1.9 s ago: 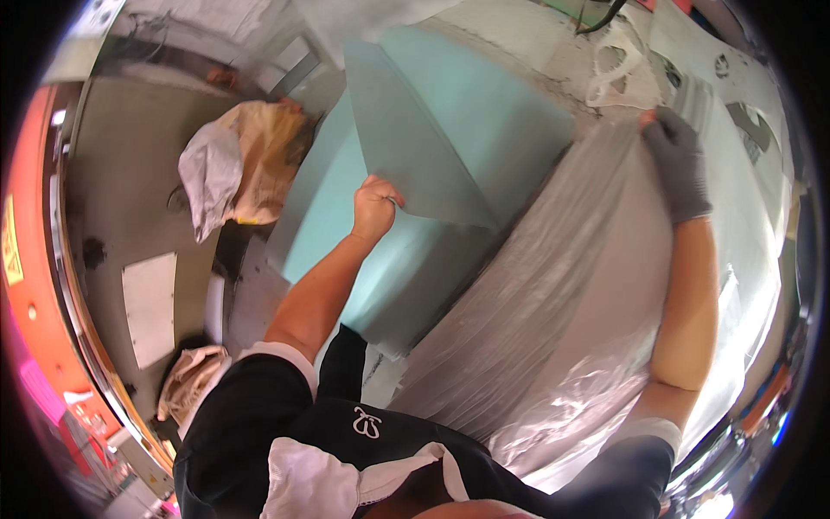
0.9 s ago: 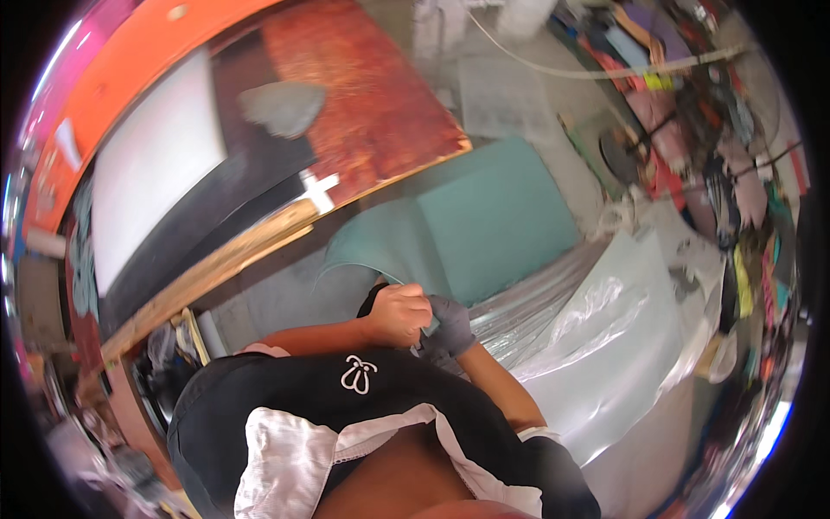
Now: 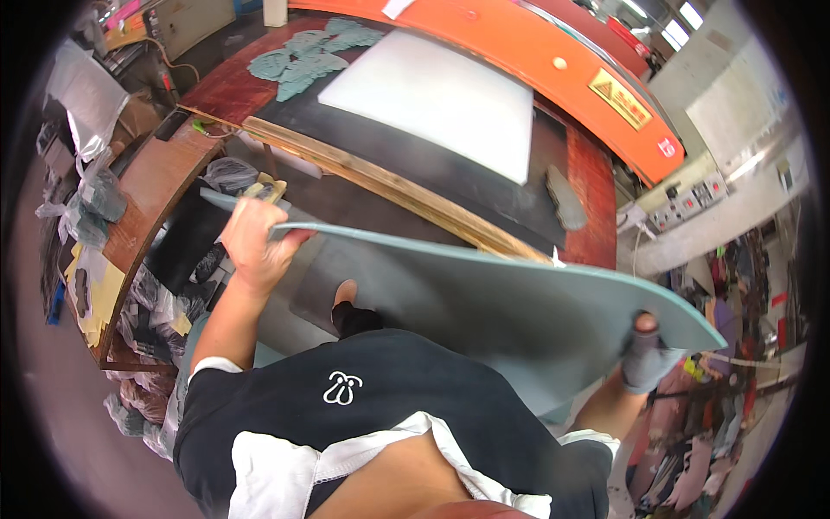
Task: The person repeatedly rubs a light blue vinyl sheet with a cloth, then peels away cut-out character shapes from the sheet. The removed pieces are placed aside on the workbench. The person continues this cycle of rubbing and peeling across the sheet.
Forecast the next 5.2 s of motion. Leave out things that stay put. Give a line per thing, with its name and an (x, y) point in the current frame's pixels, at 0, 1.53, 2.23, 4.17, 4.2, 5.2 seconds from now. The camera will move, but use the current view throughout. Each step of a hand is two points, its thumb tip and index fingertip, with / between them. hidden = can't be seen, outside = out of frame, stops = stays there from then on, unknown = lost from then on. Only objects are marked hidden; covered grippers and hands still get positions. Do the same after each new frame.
light blue vinyl sheet: (486, 311) (660, 256) (432, 162) (431, 141) (431, 141) (430, 128)
left hand: (316, 230)/(283, 217) (628, 13)/(619, 4) (357, 152)/(363, 157) (388, 125)/(395, 109) (384, 127)/(391, 111) (350, 95)/(338, 85)

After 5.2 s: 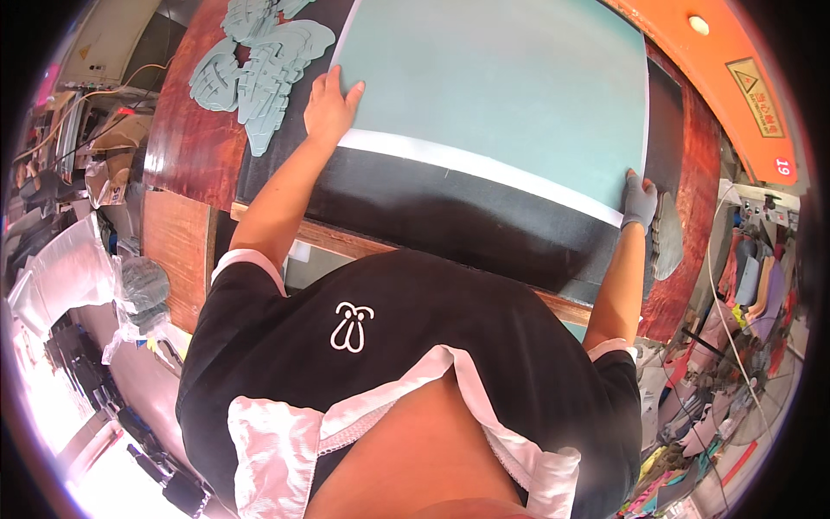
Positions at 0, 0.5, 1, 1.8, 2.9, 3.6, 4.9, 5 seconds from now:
light blue vinyl sheet: (495, 84) (497, 100) (494, 108) (503, 71) stops
gray cutting die: (667, 236) (667, 236) (667, 236) (664, 219) (657, 127) (361, 97) (379, 88) (379, 88)
left hand: (362, 86)/(335, 68) (355, 121)/(332, 100) (352, 151)/(339, 120) (495, 181)/(511, 148) (342, 137)/(327, 116) (303, 143)/(310, 131) (377, 26)/(391, 24) (376, 25)/(391, 22)
right hand: (631, 171)/(643, 182) (627, 199)/(630, 206) (612, 217)/(631, 213) (646, 230)/(676, 228) (640, 150)/(676, 99) (417, 120)/(373, 111) (379, 158)/(399, 106) (378, 156)/(396, 103)

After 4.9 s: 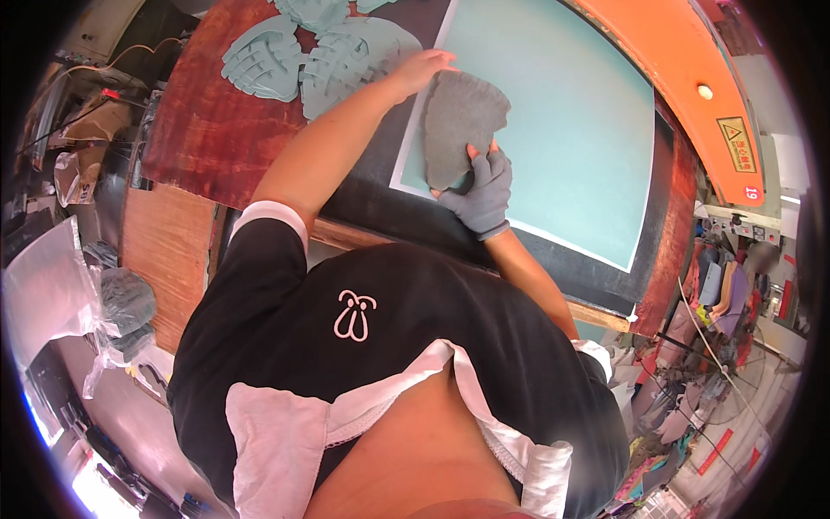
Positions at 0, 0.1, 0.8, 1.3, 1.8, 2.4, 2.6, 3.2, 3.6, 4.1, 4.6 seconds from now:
gray cutting die: (460, 126) (462, 126) (440, 97) (440, 97) (440, 97) (440, 97) (440, 97) (440, 97) (375, 216) (423, 258) (422, 291)
black sliding press table with wooden edge: (525, 257) (525, 257) (470, 214) (505, 236) (511, 218) (523, 248) (508, 288) (337, 438) (306, 479) stops
left hand: (449, 59)/(454, 57) (450, 57)/(456, 55) (371, 190)/(363, 194) (394, 167)/(377, 171) (356, 147)/(348, 151) (349, 138)/(337, 142) (351, 165)/(336, 170) (332, 332)/(324, 331) (323, 343)/(316, 339) (318, 339)/(314, 330) (313, 349)/(307, 344)
right hand: (440, 191)/(475, 147) (439, 189)/(472, 144) (533, 248)/(537, 253) (542, 214)/(543, 215) (597, 235)/(599, 232) (508, 204)/(515, 204) (508, 222)/(512, 223) (441, 340)/(461, 335) (316, 291)/(351, 260) (374, 337)/(405, 301) (375, 334)/(409, 314)

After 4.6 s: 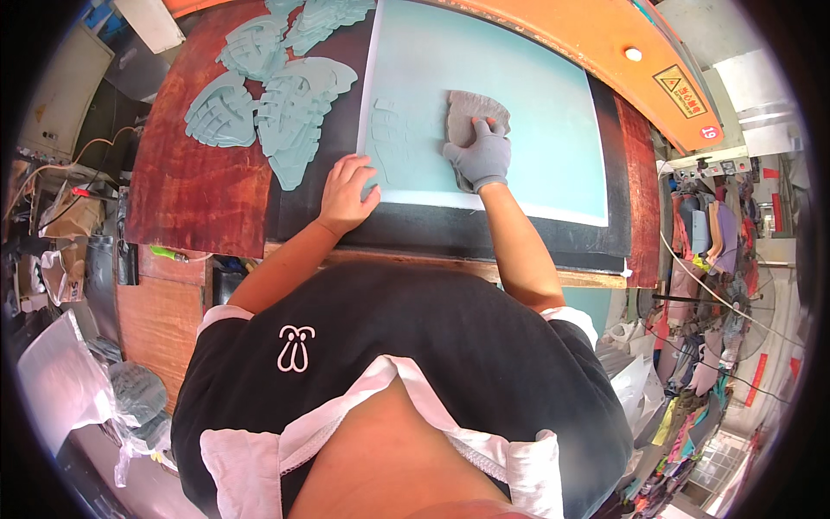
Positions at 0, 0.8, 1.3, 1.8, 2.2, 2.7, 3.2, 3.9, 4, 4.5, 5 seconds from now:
gray cutting die: (475, 130) (486, 121) (494, 111) (494, 111) hidden hidden hidden (464, 182) (465, 187) (468, 204) (512, 210)
black sliding press table with wooden edge: (454, 230) (454, 230) (467, 210) (500, 176) (508, 168) (496, 193) (503, 217) (487, 364) stops
left hand: (374, 187)/(372, 172) (395, 170)/(393, 153) (396, 202)/(392, 200) (427, 182)/(414, 186) (400, 171)/(390, 177) (388, 197)/(380, 205) (408, 216)/(396, 222) (421, 352)/(415, 356) (428, 354)/(423, 351) (446, 350)/(445, 335) (448, 354)/(448, 340)
right hand: (447, 148)/(475, 124) (462, 135)/(491, 113) (527, 218)/(533, 217) (530, 198)/(533, 200) (645, 179)/(635, 177) (524, 214)/(530, 216) (542, 229)/(544, 230) (465, 273)/(497, 239) (457, 281)/(489, 245) (476, 300)/(500, 265) (515, 295)/(542, 267)

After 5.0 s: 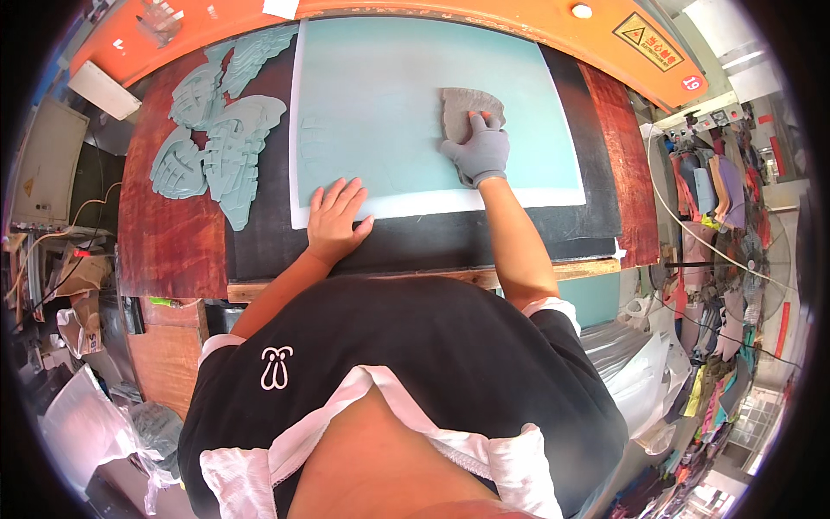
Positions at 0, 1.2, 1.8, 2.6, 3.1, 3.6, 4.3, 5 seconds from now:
gray cutting die: (471, 125) (435, 97) (435, 97) (435, 97) (435, 97) (491, 295) (498, 331) (555, 308)
black sliding press table with wooden edge: (428, 241) (433, 211) (461, 195) (463, 180) (448, 296) (478, 385) stops
left hand: (366, 217)/(361, 193) (366, 192)/(359, 168) (373, 223)/(364, 232) (377, 212)/(362, 222) (418, 339)/(404, 339) (440, 399)/(432, 396) (456, 383)/(456, 368) (457, 387)/(459, 376)
right hand: (446, 147)/(476, 117) (477, 233)/(483, 236) (580, 178)/(571, 182) (506, 199)/(508, 202) (530, 305)/(533, 309) (463, 309)/(501, 272) (480, 334)/(504, 292) (530, 313)/(554, 281)

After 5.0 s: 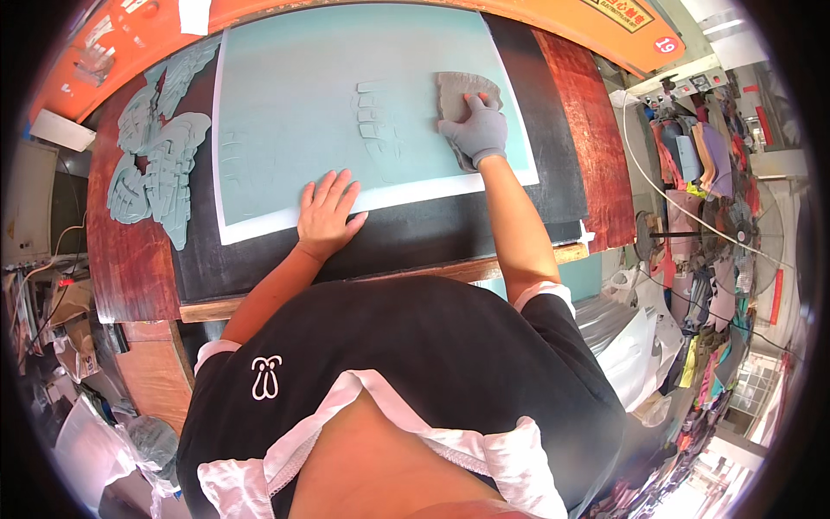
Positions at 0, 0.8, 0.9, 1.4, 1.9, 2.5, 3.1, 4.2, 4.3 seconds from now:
gray cutting die: (467, 112) (471, 105) (469, 105) (472, 99) hidden hidden hidden (506, 325) (506, 327)
black sliding press table with wooden edge: (396, 236) (396, 236) (396, 236) (395, 207) (390, 196) (387, 203) (423, 207) (449, 407) (449, 407)
left hand: (359, 214)/(355, 186) (367, 205)/(361, 176) (368, 203)/(362, 174) (364, 188)/(359, 159) (349, 245)/(336, 250) (321, 244)/(314, 249) (340, 257)/(331, 259) (440, 380)/(437, 357) (441, 378)/(437, 352)
right hand: (442, 126)/(470, 99) (446, 121)/(474, 93) (451, 120)/(481, 93) (465, 232)/(473, 226) (523, 168)/(518, 163) (449, 213)/(456, 213) (466, 230)/(468, 224) (479, 328)/(516, 289) (479, 330)/(517, 292)

